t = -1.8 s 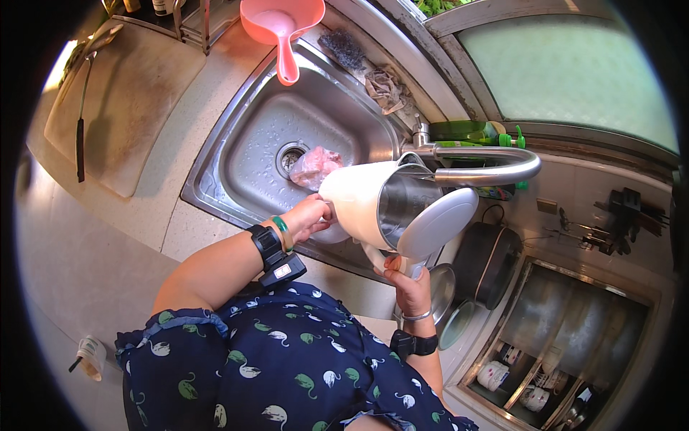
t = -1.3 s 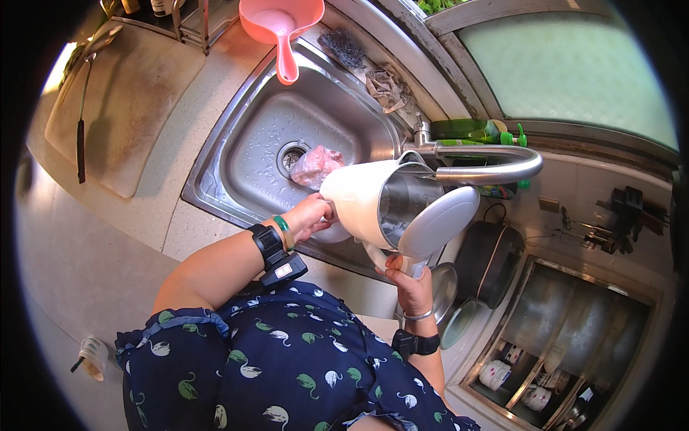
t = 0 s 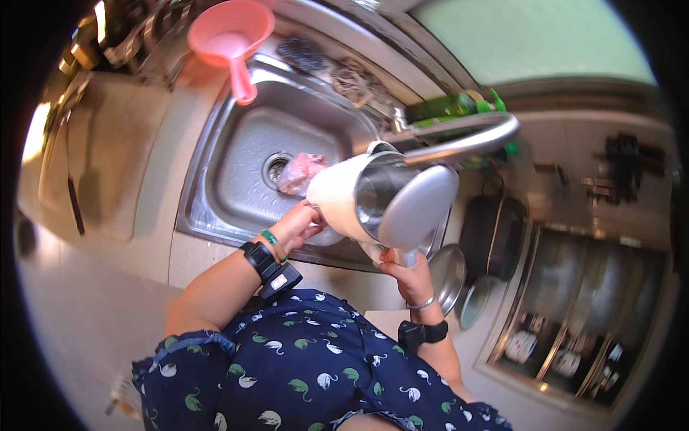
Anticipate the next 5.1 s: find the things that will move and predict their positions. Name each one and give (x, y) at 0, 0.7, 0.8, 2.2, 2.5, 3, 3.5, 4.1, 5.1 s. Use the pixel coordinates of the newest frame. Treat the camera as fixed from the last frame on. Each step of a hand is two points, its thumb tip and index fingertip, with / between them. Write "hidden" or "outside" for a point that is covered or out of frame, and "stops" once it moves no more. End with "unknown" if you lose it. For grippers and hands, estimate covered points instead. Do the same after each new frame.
white electric kettle with gray lid: (371, 200) (359, 193) (358, 193) (357, 191) (370, 193) (357, 192) (359, 193) (369, 203) (370, 201)
left hand: (321, 221)/(325, 201) (310, 202)/(315, 200) stops
right hand: (385, 263)/(387, 250) (368, 264)/(372, 254) (367, 264)/(372, 254) (369, 263)/(372, 254) (369, 264)/(373, 255) (371, 263)/(374, 255) (369, 264)/(371, 253) (382, 263)/(386, 255) (384, 263)/(387, 249)

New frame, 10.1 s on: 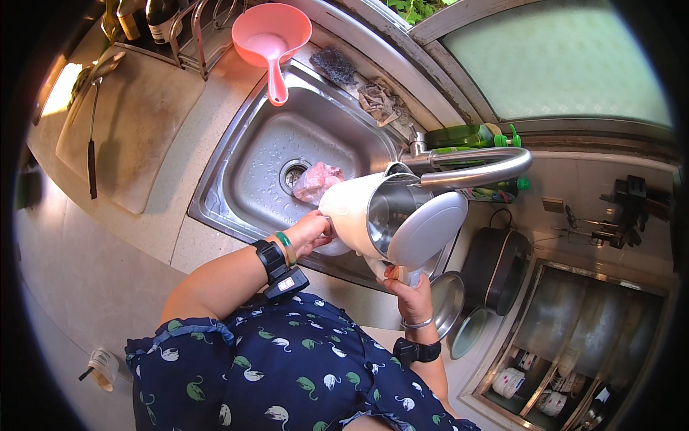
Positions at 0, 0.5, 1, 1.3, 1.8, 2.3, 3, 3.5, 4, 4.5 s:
left hand: (336, 230)/(339, 214) (335, 229)/(338, 213) (337, 229)/(338, 214) (336, 231)/(338, 213) (333, 230)/(340, 216) (331, 194)/(336, 183) (411, 110)/(410, 109) (430, 119)/(420, 119) unknown

